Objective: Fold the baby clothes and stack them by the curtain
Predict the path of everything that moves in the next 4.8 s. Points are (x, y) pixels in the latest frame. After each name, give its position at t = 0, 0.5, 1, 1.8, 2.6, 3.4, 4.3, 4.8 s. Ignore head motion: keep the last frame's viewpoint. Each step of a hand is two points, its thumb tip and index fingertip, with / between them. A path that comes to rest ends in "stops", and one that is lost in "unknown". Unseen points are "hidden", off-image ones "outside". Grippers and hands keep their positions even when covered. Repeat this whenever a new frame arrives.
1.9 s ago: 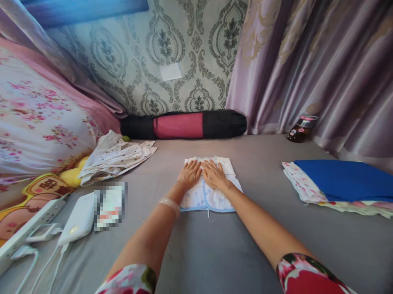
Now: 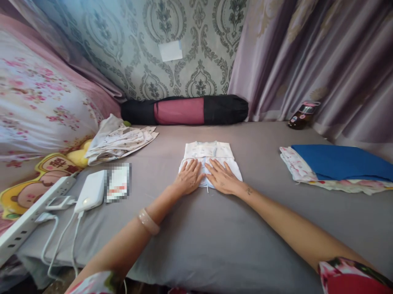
white baby garment with blue trim: (209, 165) (209, 165) (209, 165) (210, 167) (208, 155) (209, 151) stops
left hand: (204, 175)/(201, 164) (204, 177)/(201, 165) (178, 173)/(175, 167) (186, 185)/(185, 177) (185, 158)/(187, 157) (188, 146)/(189, 146) (187, 144)/(185, 148) (189, 160)/(183, 162)
right hand: (208, 175)/(205, 165) (208, 176)/(205, 165) (246, 167)/(243, 165) (241, 185)/(233, 180) (233, 159)/(227, 157) (228, 145)/(226, 146) (234, 142)/(231, 148) (233, 162)/(235, 161)

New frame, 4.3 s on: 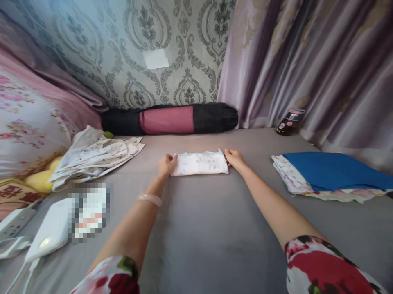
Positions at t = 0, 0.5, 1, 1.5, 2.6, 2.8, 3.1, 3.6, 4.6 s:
left hand: (176, 155)/(174, 160) (177, 176)/(171, 178) (176, 173)/(168, 178) (180, 165)/(180, 162) (196, 160)/(196, 154) (196, 161)/(196, 155) (192, 162)/(190, 156) (183, 165)/(181, 158) (186, 167)/(186, 160)
right hand: (225, 151)/(223, 158) (226, 174)/(228, 172) (226, 172)/(232, 174) (222, 160)/(216, 159) (199, 160)/(197, 154) (199, 160)/(197, 154) (204, 162)/(204, 154) (215, 162)/(217, 154) (207, 161)/(208, 154)

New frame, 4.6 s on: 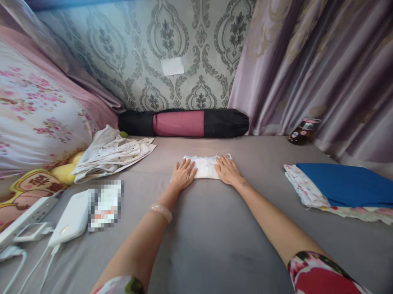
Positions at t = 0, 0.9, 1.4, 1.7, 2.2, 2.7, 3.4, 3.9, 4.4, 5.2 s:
left hand: (195, 170)/(195, 163) (194, 168)/(194, 163) (189, 167)/(191, 161) (184, 165)/(187, 159) (177, 161)/(181, 156) (176, 158)/(181, 156) (194, 168)/(197, 161) (195, 169)/(197, 162) unknown
right hand: (216, 165)/(217, 158) (204, 164)/(203, 159) (196, 166)/(197, 159) (194, 165)/(196, 158) (186, 166)/(190, 158) (181, 167)/(181, 159) (198, 167)/(195, 161) (200, 165)/(198, 159) unknown

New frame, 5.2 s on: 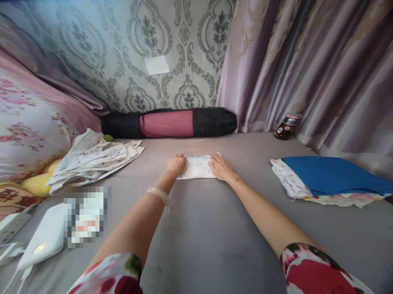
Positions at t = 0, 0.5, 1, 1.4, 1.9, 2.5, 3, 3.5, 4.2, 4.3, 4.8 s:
white baby garment with blue trim: (200, 167) (200, 167) (199, 168) (199, 166) (201, 168) (201, 194) stops
left hand: (186, 161)/(186, 163) (182, 161)/(185, 156) (181, 162)/(181, 161) (179, 157)/(181, 155) (176, 164)/(179, 161) (168, 212)/(182, 206) (198, 191)/(199, 178) (199, 191)/(198, 179) (196, 189)/(196, 177) stops
right hand: (211, 162)/(210, 157) (215, 160)/(214, 157) (215, 161)/(216, 162) (217, 155)/(216, 153) (227, 164)/(222, 162) (237, 207)/(223, 203) (202, 191)/(200, 176) stops

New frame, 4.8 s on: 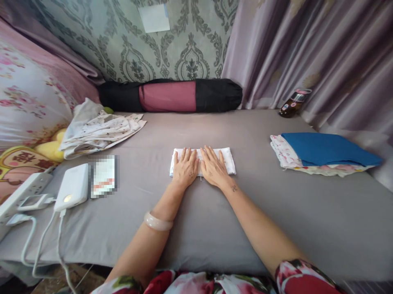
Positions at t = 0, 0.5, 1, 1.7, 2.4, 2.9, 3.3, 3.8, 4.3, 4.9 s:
left hand: (197, 159)/(196, 150) (196, 160)/(191, 151) (191, 158)/(186, 151) (181, 160)/(179, 152) (173, 158)/(173, 151) (170, 159)/(171, 152) (170, 160)/(171, 152) (166, 160)/(169, 151) (177, 159)/(180, 150) (192, 163)/(194, 155)
right hand: (202, 161)/(201, 149) (204, 160)/(206, 150) (212, 157)/(217, 149) (216, 157)/(222, 149) (199, 157)/(200, 149) (186, 158)/(187, 149) (185, 158)/(186, 149) (174, 160)/(175, 150) (190, 157)/(189, 147) (195, 161)/(194, 151)

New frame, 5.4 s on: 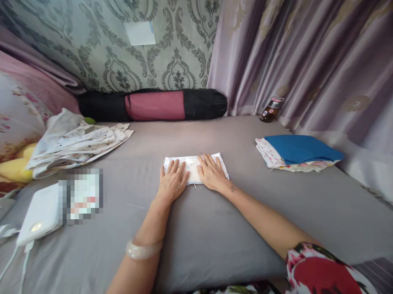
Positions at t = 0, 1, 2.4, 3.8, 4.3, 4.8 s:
white baby garment with blue trim: (194, 169) (194, 169) (197, 169) (309, 143) (302, 148) (295, 149)
left hand: (187, 173)/(186, 163) (184, 171)/(182, 163) (179, 162)/(172, 166) (296, 138)/(286, 143) (284, 146)/(278, 148) (294, 155)/(288, 147)
right hand: (199, 167)/(199, 157) (208, 168)/(208, 158) (222, 165)/(224, 168) (340, 133)/(338, 133) (338, 141)/(333, 139) (315, 137)/(308, 139)

